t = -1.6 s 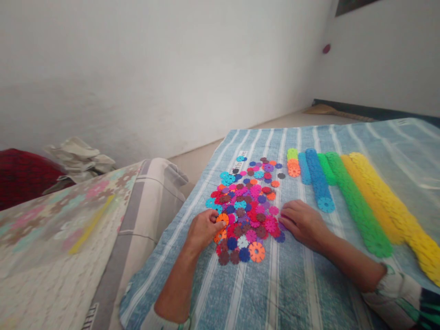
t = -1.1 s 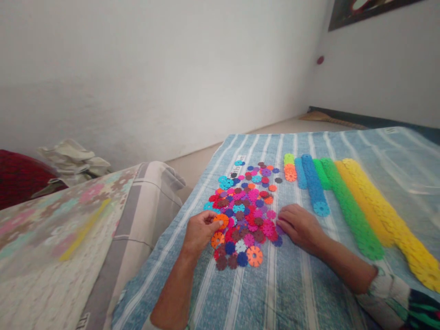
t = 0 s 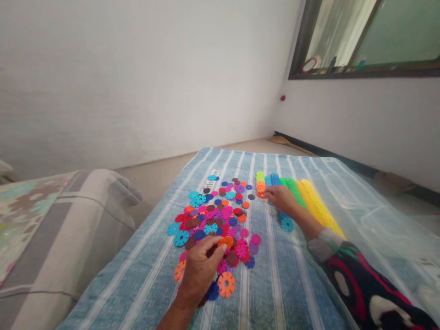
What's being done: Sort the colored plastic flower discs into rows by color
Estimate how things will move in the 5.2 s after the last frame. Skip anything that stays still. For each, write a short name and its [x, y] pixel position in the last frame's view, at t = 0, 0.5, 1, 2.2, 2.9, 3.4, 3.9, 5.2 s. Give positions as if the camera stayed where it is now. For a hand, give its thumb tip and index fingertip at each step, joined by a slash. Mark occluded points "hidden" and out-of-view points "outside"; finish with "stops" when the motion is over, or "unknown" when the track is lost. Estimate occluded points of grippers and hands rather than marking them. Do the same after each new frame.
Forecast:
orange flower disc: [226, 243] [224, 243] [225, 243] [263, 195] [262, 196] [262, 196] [262, 196] hidden
orange flower disc: [226, 284] [226, 284] [226, 284] [226, 284] [229, 285] [227, 287] [260, 206] [263, 195]
orange flower disc: [181, 271] [181, 271] [181, 271] [181, 271] [189, 269] [188, 254] [190, 247] [209, 248]
left hand: [225, 245]/[228, 243] [224, 245]/[228, 245] [224, 245]/[229, 244] [183, 235]/[184, 240] [184, 274]/[177, 277] [189, 249]/[182, 257] [190, 244]/[185, 253] [208, 246]/[204, 250]
right hand: [265, 194]/[265, 199] [267, 189]/[268, 192] [233, 233]/[233, 241] [266, 192]/[266, 193] [232, 285]/[238, 276] [230, 289]/[231, 275] [264, 206]/[264, 210] [214, 244]/[213, 245]

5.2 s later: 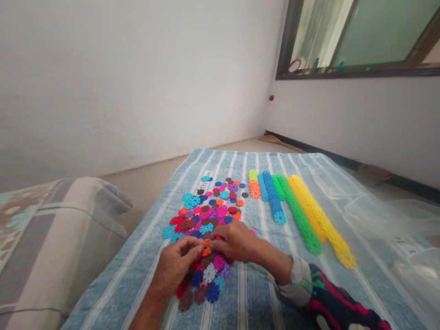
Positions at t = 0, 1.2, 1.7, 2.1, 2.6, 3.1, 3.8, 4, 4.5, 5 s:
orange flower disc: [206, 247] [223, 228] [255, 191] [256, 196] stops
orange flower disc: hidden hidden hidden hidden hidden hidden [186, 216] [191, 219] [192, 216] [243, 205]
left hand: [205, 245]/[201, 250] [218, 228]/[218, 231] [247, 194]/[251, 195] [246, 193]/[249, 192] [245, 213]/[248, 214] [219, 218]/[222, 218] [190, 224]/[190, 226] [192, 224]/[192, 224] [190, 218]/[189, 221] [239, 204]/[240, 207]
right hand: [210, 243]/[210, 244] [236, 251]/[235, 237] [235, 250]/[232, 242] [236, 252]/[233, 242] [235, 253]/[231, 245] [237, 257]/[232, 243] [236, 259]/[231, 245] [237, 259]/[232, 245] [234, 263]/[229, 247] [233, 252]/[231, 252]

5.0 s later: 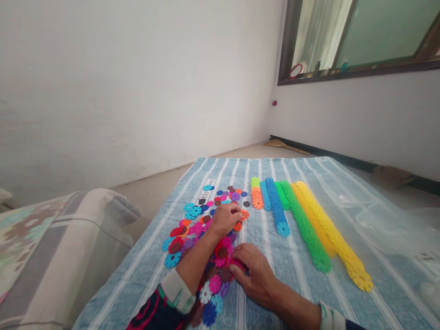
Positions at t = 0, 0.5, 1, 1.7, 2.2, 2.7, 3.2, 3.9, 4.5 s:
orange flower disc: [243, 215] [258, 204] stops
left hand: [239, 215]/[241, 218] [253, 202]/[257, 204] [251, 208]/[253, 209] [226, 238]/[227, 242] [224, 254]/[228, 255] [207, 247]/[211, 246] [176, 239]/[181, 238] stops
right hand: [233, 267]/[231, 268] [232, 270]/[229, 267] [231, 268]/[230, 270] [228, 292]/[221, 279] [229, 293]/[223, 286] [232, 293]/[226, 285] [217, 303]/[209, 280] [203, 259]/[201, 248] [210, 252]/[208, 245]

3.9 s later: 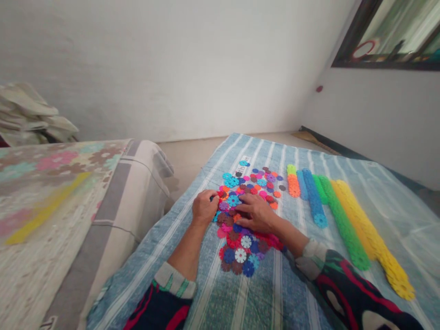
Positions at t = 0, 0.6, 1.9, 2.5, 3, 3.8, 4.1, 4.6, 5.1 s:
light blue flower disc: [254, 261] [254, 261] [257, 258] [285, 211] [307, 188] [306, 191] [305, 191] [307, 195] [307, 195]
right hand: [238, 218]/[236, 209] [244, 215]/[242, 208] [256, 261]/[253, 256] [286, 210]/[284, 213] [309, 188]/[305, 191] [304, 195]/[301, 191] [305, 195]/[303, 191] [259, 228]/[257, 223] [250, 225]/[248, 221]

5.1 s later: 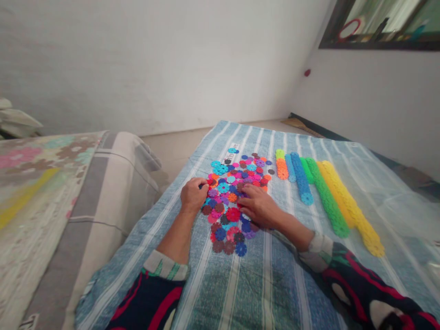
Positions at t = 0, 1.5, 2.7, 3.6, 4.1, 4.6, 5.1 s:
blue flower disc: hidden [228, 223] [305, 197] [307, 200] stops
right hand: [239, 210]/[237, 207] [228, 232]/[229, 223] [308, 192]/[305, 196] [216, 248]/[215, 238] [224, 231]/[224, 230] [220, 232]/[220, 231] [221, 231]/[219, 229]

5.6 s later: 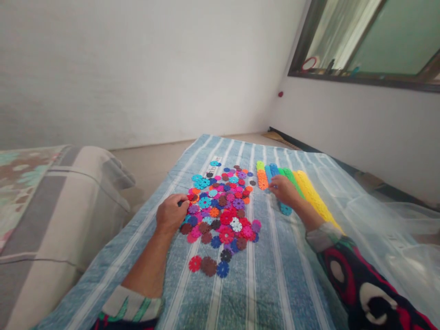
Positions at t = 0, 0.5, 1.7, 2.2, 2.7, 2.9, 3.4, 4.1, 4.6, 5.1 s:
light blue flower disc: hidden hidden [207, 220] [253, 188] [274, 187] [273, 190] [273, 190] [272, 191] [272, 191] hidden
light blue flower disc: hidden hidden hidden hidden hidden hidden hidden [214, 193] [233, 191] [275, 185]
right hand: [270, 189]/[268, 193] [276, 186]/[274, 191] [208, 227]/[208, 225] [254, 192]/[252, 195] [275, 186]/[273, 189] [275, 188]/[273, 191] [251, 190]/[249, 193] [213, 196]/[214, 196] [236, 190]/[234, 192] [276, 184]/[273, 186]

